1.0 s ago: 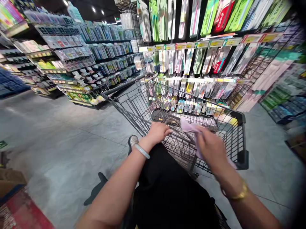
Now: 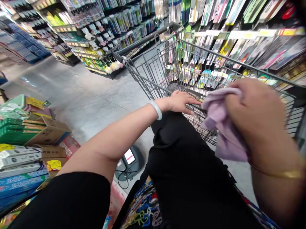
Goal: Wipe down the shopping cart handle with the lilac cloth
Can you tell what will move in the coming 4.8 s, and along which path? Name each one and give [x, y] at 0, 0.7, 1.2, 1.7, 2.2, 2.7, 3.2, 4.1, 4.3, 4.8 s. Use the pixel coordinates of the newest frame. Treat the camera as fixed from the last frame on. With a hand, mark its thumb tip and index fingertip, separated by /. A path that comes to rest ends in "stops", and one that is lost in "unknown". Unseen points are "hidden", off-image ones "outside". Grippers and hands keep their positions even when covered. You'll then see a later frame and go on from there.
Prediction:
gray wire shopping cart: [213, 86] [211, 91] [215, 90] [220, 93] [232, 91] [251, 88] [258, 90] [257, 92] stops
lilac cloth: [224, 122] [198, 112] [202, 111] [225, 118] [228, 109] [215, 101] [209, 99] [193, 93] [213, 99] [209, 98]
left hand: [192, 113]/[200, 105] [189, 102]/[193, 101] [199, 101]/[197, 105] [183, 93]/[176, 96] [195, 88]/[195, 88] [200, 90]/[197, 90] [195, 91]/[200, 87] [186, 92]/[192, 92] [187, 91]/[194, 88] [186, 92]/[194, 88]
right hand: [229, 97]/[223, 88] [200, 90]/[200, 90] [204, 108]/[208, 98] [230, 117]/[232, 107] [236, 109]/[237, 98] [222, 100]/[224, 89] [214, 98]/[215, 88] [198, 94]/[193, 86] [221, 101]/[215, 92] [216, 103]/[208, 94]

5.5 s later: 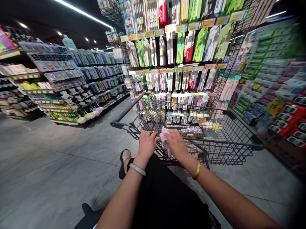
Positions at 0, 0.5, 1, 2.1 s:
lilac cloth: [164, 139] [173, 139] [181, 141] [180, 139]
left hand: [158, 137]/[157, 133] [161, 135]/[158, 137] [166, 135]/[164, 137] [166, 136]/[163, 139]
right hand: [169, 141]/[165, 135] [177, 140]/[173, 134] [184, 141]/[181, 134] [186, 142]/[181, 136]

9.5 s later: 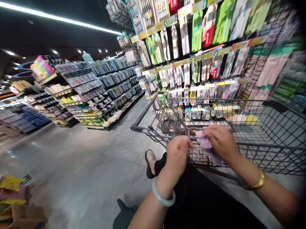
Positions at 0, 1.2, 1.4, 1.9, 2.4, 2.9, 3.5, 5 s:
gray wire shopping cart: [213, 132] [217, 128] [218, 128] [221, 128] [223, 129] [222, 131] [220, 132] [215, 132]
lilac cloth: [206, 144] [213, 149] [199, 147] [205, 150] [211, 147] [222, 147] [218, 147] [228, 153]
left hand: [195, 140]/[198, 144] [190, 135]/[189, 139] [190, 135]/[189, 139] [194, 134]/[194, 138] [203, 138]/[201, 137] [205, 140]/[201, 141] [205, 142]/[203, 142] [205, 144]/[204, 146]
right hand: [209, 135]/[206, 134] [207, 132]/[207, 136] [198, 132]/[198, 134] [203, 132]/[204, 136] [211, 143]/[206, 136] [225, 146]/[219, 137] [224, 146]/[218, 138] [234, 151]/[222, 143]

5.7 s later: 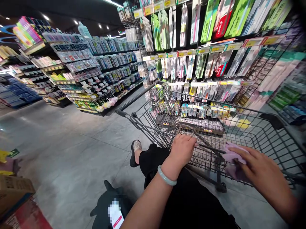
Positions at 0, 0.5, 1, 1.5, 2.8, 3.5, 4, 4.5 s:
gray wire shopping cart: [205, 130] [204, 131] [205, 134] [202, 133] [195, 127] [193, 130] [188, 131] [187, 132]
lilac cloth: [224, 157] [233, 162] [202, 149] [221, 156] [221, 153] [202, 145] [205, 169] [231, 193]
left hand: [197, 144]/[194, 145] [195, 143]/[192, 145] [196, 142]/[193, 144] [190, 139]/[188, 142] [202, 140]/[200, 138] [205, 148]/[199, 138] [203, 154]/[199, 153] [203, 154]/[196, 155]

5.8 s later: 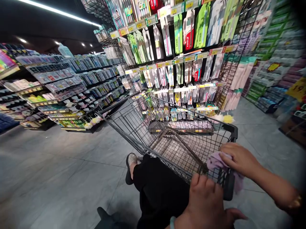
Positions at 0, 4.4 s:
gray wire shopping cart: [177, 144] [233, 170]
lilac cloth: [222, 165] outside
left hand: [246, 215]/[218, 195] outside
right hand: [219, 158]/[224, 163] [280, 223]/outside

